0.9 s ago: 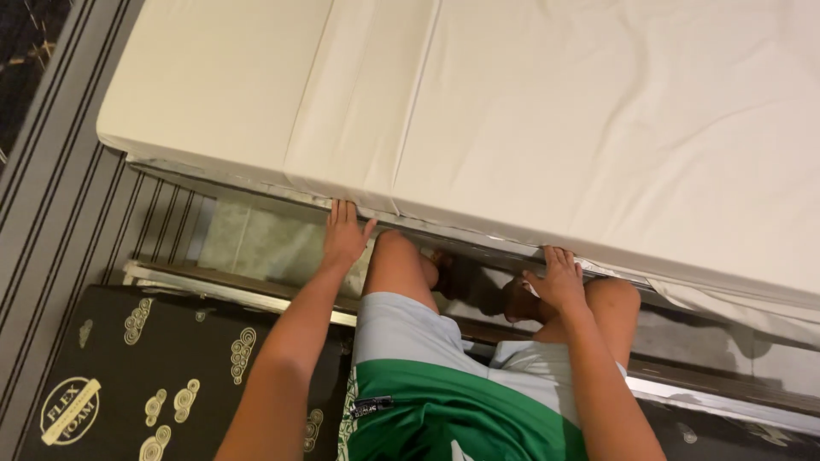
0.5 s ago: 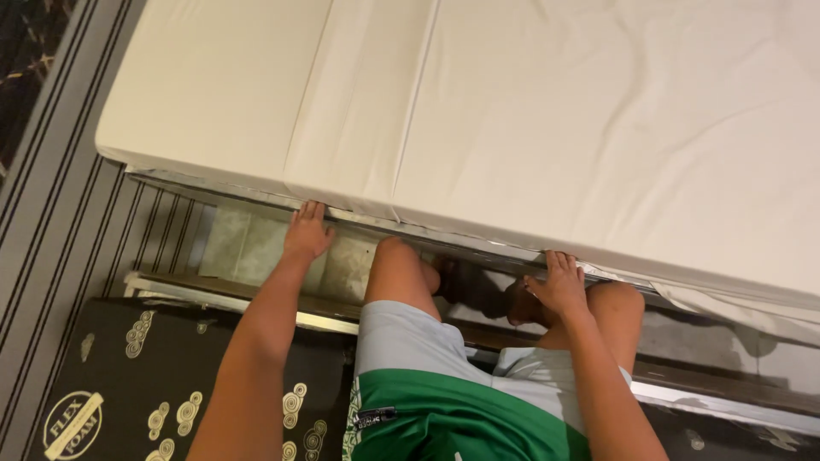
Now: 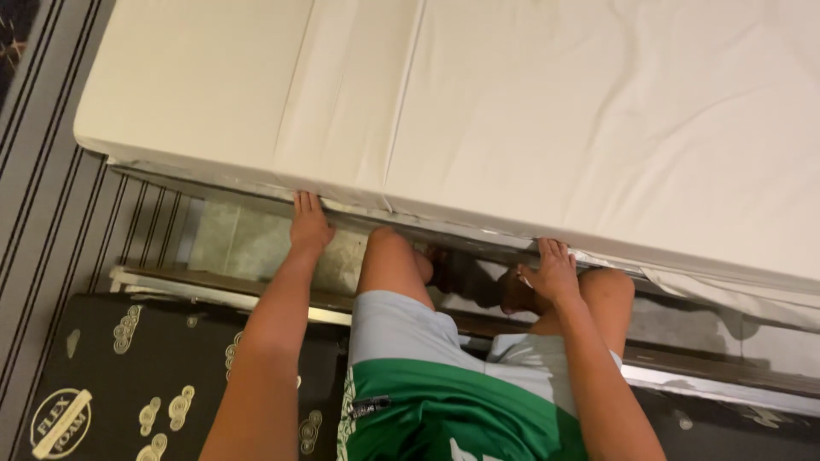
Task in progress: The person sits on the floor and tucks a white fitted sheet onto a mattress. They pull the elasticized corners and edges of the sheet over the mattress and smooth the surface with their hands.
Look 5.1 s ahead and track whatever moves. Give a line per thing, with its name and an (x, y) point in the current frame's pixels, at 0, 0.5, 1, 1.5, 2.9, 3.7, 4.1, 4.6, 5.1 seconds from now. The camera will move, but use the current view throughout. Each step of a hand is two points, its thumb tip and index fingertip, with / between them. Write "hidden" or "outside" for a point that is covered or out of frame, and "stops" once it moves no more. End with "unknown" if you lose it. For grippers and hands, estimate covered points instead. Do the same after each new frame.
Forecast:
white bed sheet: (525, 79) (544, 73) (620, 74) (671, 32) (543, 29) (552, 53) (576, 61) (608, 66) (617, 69)
left hand: (336, 228)/(310, 194) (406, 232)/(403, 213) (422, 248)/(411, 217) (491, 253)/(486, 220) (474, 254)/(463, 225) (481, 254)/(470, 223) (483, 258)/(475, 225) stops
right hand: (521, 270)/(539, 238) (526, 270)/(543, 243) (534, 274)/(553, 245) (611, 264)/(627, 249) (490, 267)/(496, 236) (492, 266)/(502, 229) (496, 269)/(506, 233) (504, 269)/(515, 230) (506, 271)/(517, 231)

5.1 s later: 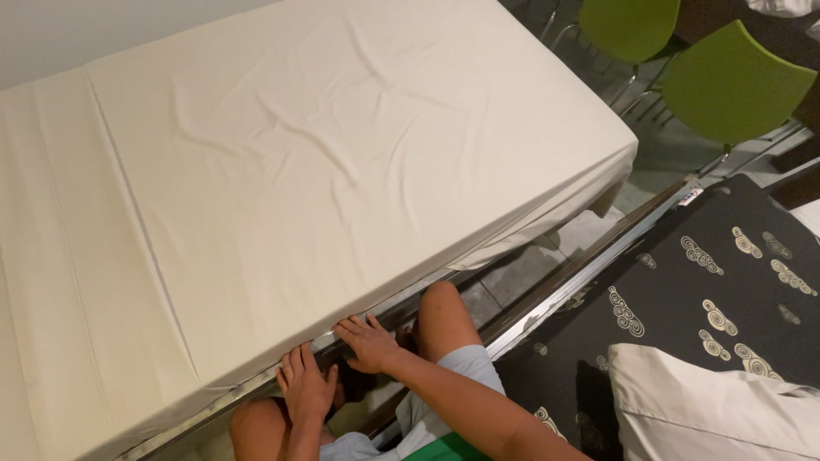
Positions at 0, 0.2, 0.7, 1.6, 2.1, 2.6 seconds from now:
white bed sheet: (282, 186) (278, 182) (262, 190) (251, 203) (256, 186) (256, 186)
left hand: (333, 368)/(304, 343) (333, 367)/(303, 343) (327, 373)/(296, 348) (326, 376)/(298, 352) (320, 362)/(300, 345) (277, 266)/(251, 247)
right hand: (353, 362)/(335, 324) (351, 359)/(335, 325) (347, 361)/(329, 330) (339, 366)/(328, 335) (344, 343)/(336, 325) (403, 236)/(400, 222)

